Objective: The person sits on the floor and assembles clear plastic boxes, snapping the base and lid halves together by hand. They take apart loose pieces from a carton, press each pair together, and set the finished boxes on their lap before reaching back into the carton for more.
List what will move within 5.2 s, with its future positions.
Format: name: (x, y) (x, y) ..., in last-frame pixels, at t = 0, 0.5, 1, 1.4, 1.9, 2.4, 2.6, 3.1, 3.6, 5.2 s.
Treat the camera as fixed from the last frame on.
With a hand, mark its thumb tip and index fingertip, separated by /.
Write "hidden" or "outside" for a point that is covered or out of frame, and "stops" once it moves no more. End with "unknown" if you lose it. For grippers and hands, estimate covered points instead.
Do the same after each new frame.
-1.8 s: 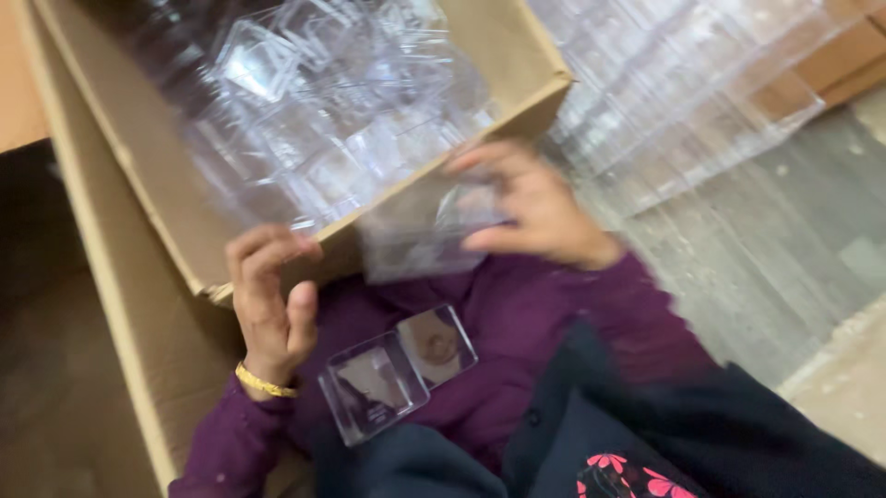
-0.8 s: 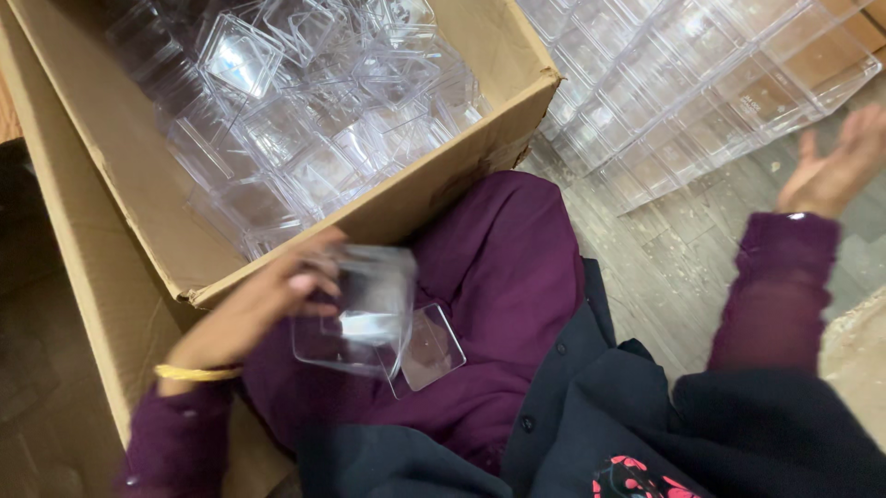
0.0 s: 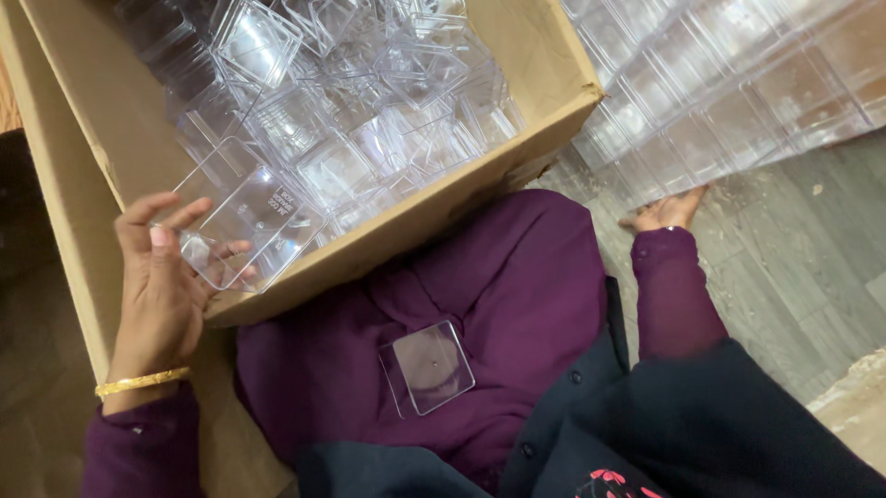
clear plastic box base: (242, 219) (222, 226) (235, 237) (225, 246) (180, 264) (154, 254) (155, 256) (155, 267) (176, 268) (211, 251)
left hand: (157, 227)/(172, 200) (197, 272)/(143, 185) (217, 286)/(163, 191) (160, 272)/(143, 170) (89, 269)/(99, 172) (94, 264)/(105, 172) (94, 264)/(104, 170) (126, 260)/(104, 167) (142, 251)/(109, 158) (204, 233)/(149, 171)
right hand: (719, 176)/(669, 169) (693, 143)/(646, 156) (658, 167)/(619, 178) (578, 155)/(565, 151) (312, 192)/(297, 163) (270, 162)/(290, 171) (319, 157)/(300, 141) (365, 150)/(342, 135) (376, 119)/(352, 116) (20, 217)/outside

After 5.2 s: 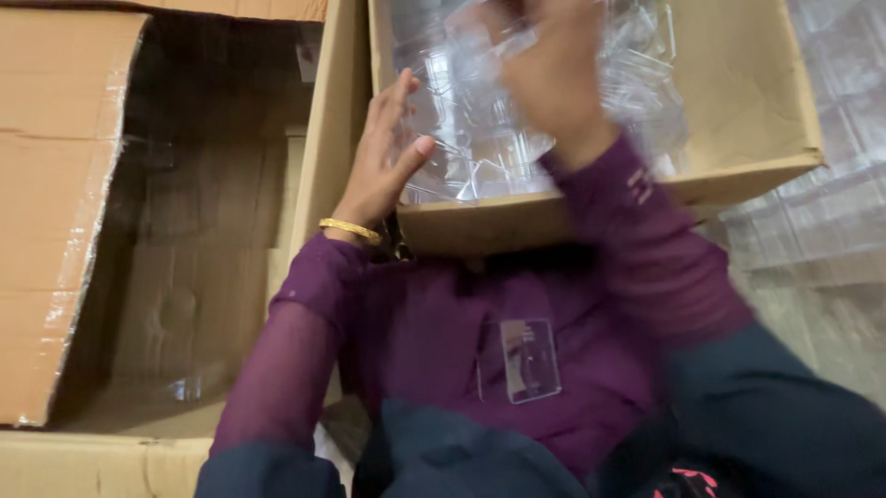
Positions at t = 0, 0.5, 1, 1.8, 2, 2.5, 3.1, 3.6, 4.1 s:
clear plastic lid: hidden hidden hidden hidden hidden hidden (596, 63) (548, 21) (458, 58)
right hand: (411, 58)/(406, 38) (539, 101)/(530, 56) (601, 127)/(585, 67) (594, 36)/(590, 31) (672, 38)/(689, 34) (631, 20)/(662, 18) (598, 59)/(591, 35) (570, 25)/(569, 14) (447, 51)/(448, 48)

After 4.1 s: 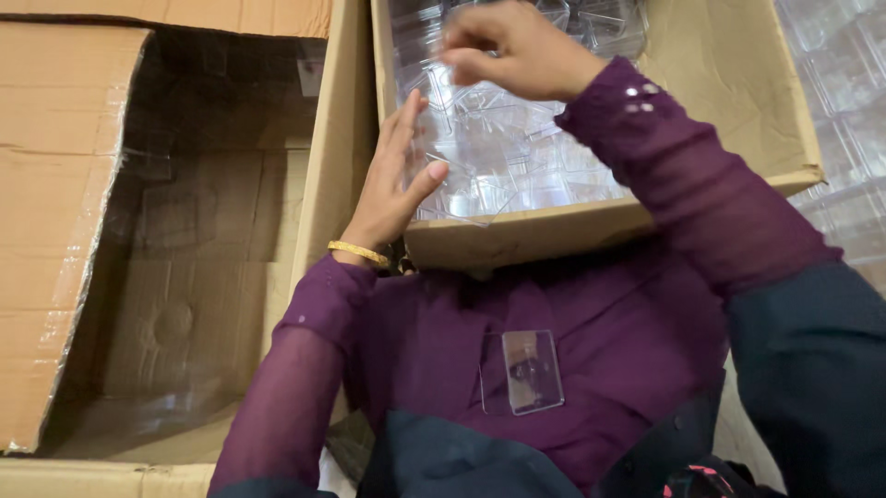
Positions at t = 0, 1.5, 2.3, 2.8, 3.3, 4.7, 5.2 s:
clear plastic box base: (450, 173) (480, 183) (475, 191) (479, 191) (813, 287) hidden hidden
clear plastic lid: (464, 76) (527, 169) (518, 190) (519, 191) (823, 294) hidden hidden
left hand: (443, 171)/(416, 97) (499, 253)/(456, 103) (512, 268)/(491, 127) (519, 256)/(511, 191) (343, 169)/(318, 140) (219, 264)/(208, 269) (157, 376)/(129, 345)
right hand: (454, 69)/(453, 66) (526, 248)/(529, 97) (525, 267)/(511, 127) (512, 260)/(501, 122) (766, 320)/(832, 275) (581, 149)/(594, 98) (544, 167)/(542, 133)

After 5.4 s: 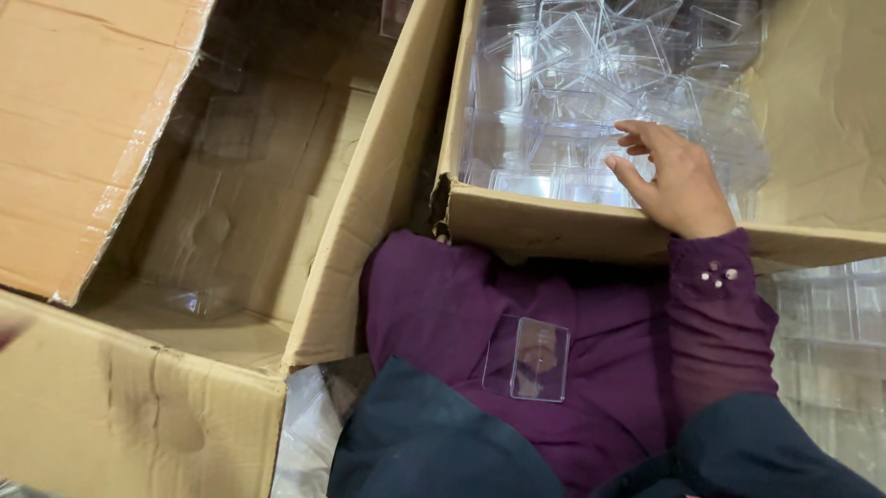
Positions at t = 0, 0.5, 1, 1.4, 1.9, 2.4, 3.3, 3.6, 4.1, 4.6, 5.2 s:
left hand: (131, 272)/(110, 223) (316, 44)/(303, 3) outside (317, 68)/(326, 22) (353, 19)/(333, 27) (392, 3)/(374, 7) (275, 69)/(275, 48) (256, 62)/(241, 35) (275, 123)/(269, 91) (332, 243)/(298, 188) (310, 190)/(298, 149)
right hand: (611, 159)/(619, 125) (633, 158)/(641, 141) (644, 173)/(654, 153) (636, 169)/(646, 152) (642, 161)/(653, 141) (648, 164)/(662, 151) (646, 154)/(657, 143) (654, 161)/(663, 154) (641, 145)/(651, 138) (633, 141)/(642, 132) (632, 138)/(637, 134)

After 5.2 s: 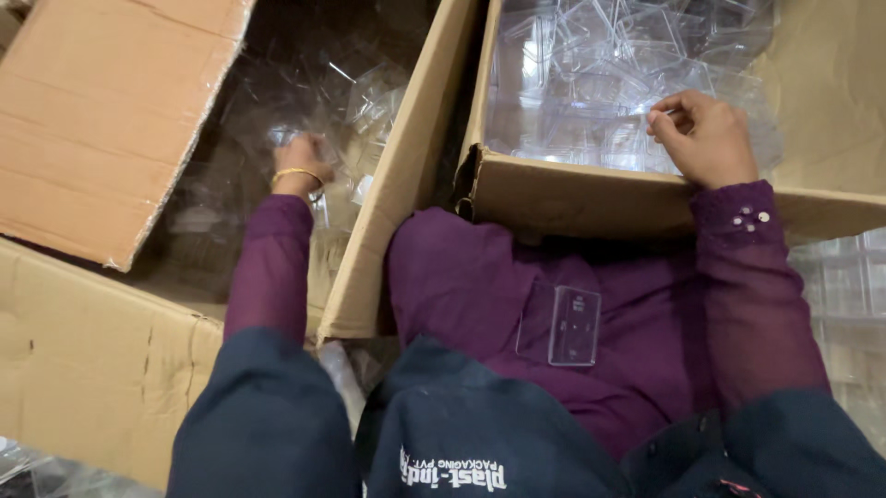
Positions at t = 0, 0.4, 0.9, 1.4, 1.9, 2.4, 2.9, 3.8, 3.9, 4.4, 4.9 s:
clear plastic box base: (298, 136) (335, 80) (580, 248) (641, 288) (667, 303) (643, 278) (643, 278) (643, 278) (643, 278) hidden hidden
clear plastic box base: hidden (337, 156) (565, 316) (537, 229) (520, 240) (529, 315) stops
clear plastic box base: hidden hidden hidden hidden hidden hidden (326, 155) (487, 205) (505, 229) (430, 221) (430, 221)
clear plastic box base: hidden hidden hidden hidden hidden hidden hidden (570, 230) (560, 257) stops
left hand: (335, 172)/(324, 132) (333, 115)/(297, 29) (577, 282)/(540, 223) (564, 272)/(545, 195) (554, 240)/(517, 156) (314, 102)/(293, 72) (335, 129)/(318, 122) (489, 224)/(517, 94) (504, 247)/(540, 152) (347, 103)/(313, 38) (370, 107)/(369, 38)
right hand: (654, 115)/(658, 111) (649, 112)/(653, 101) (609, 305)/(586, 234) (653, 328)/(689, 222) (675, 340)/(710, 222) (594, 141)/(603, 103) (595, 151)/(594, 120) (628, 246)/(620, 176) (652, 228)/(648, 162) (609, 134)/(612, 129) (610, 127)/(612, 123)

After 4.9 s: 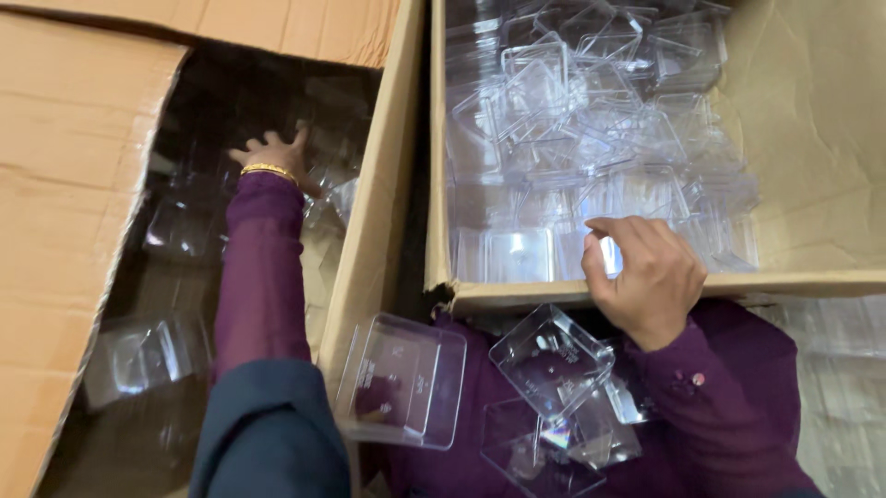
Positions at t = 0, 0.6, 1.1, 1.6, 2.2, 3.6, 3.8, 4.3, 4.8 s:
clear plastic box base: (401, 380) (401, 380) (401, 380) (401, 380) (403, 381) (406, 332) (398, 344) (395, 379) (399, 399)
clear plastic box base: hidden (305, 135) (603, 431) outside outside outside stops
clear plastic box base: hidden (286, 214) (405, 387) (508, 413) (539, 386) stops
clear plastic lid: hidden hidden hidden hidden hidden (577, 168) (544, 275) (573, 316) (576, 304)
left hand: (317, 200)/(304, 126) (284, 226)/(267, 159) outside/(444, 330) outside/(589, 419) (439, 361)/(439, 296) (388, 263)/(398, 250) (374, 238)/(405, 221) (441, 405)/(437, 321) (430, 465)/(469, 350)
right hand: (591, 235)/(591, 227) (591, 236)/(594, 227) (588, 237)/(595, 227) (655, 434)/(551, 300) (879, 373)/(750, 243) (570, 155)/(573, 135) (590, 294)/(602, 271) (561, 329)/(568, 315) (550, 338)/(561, 255)

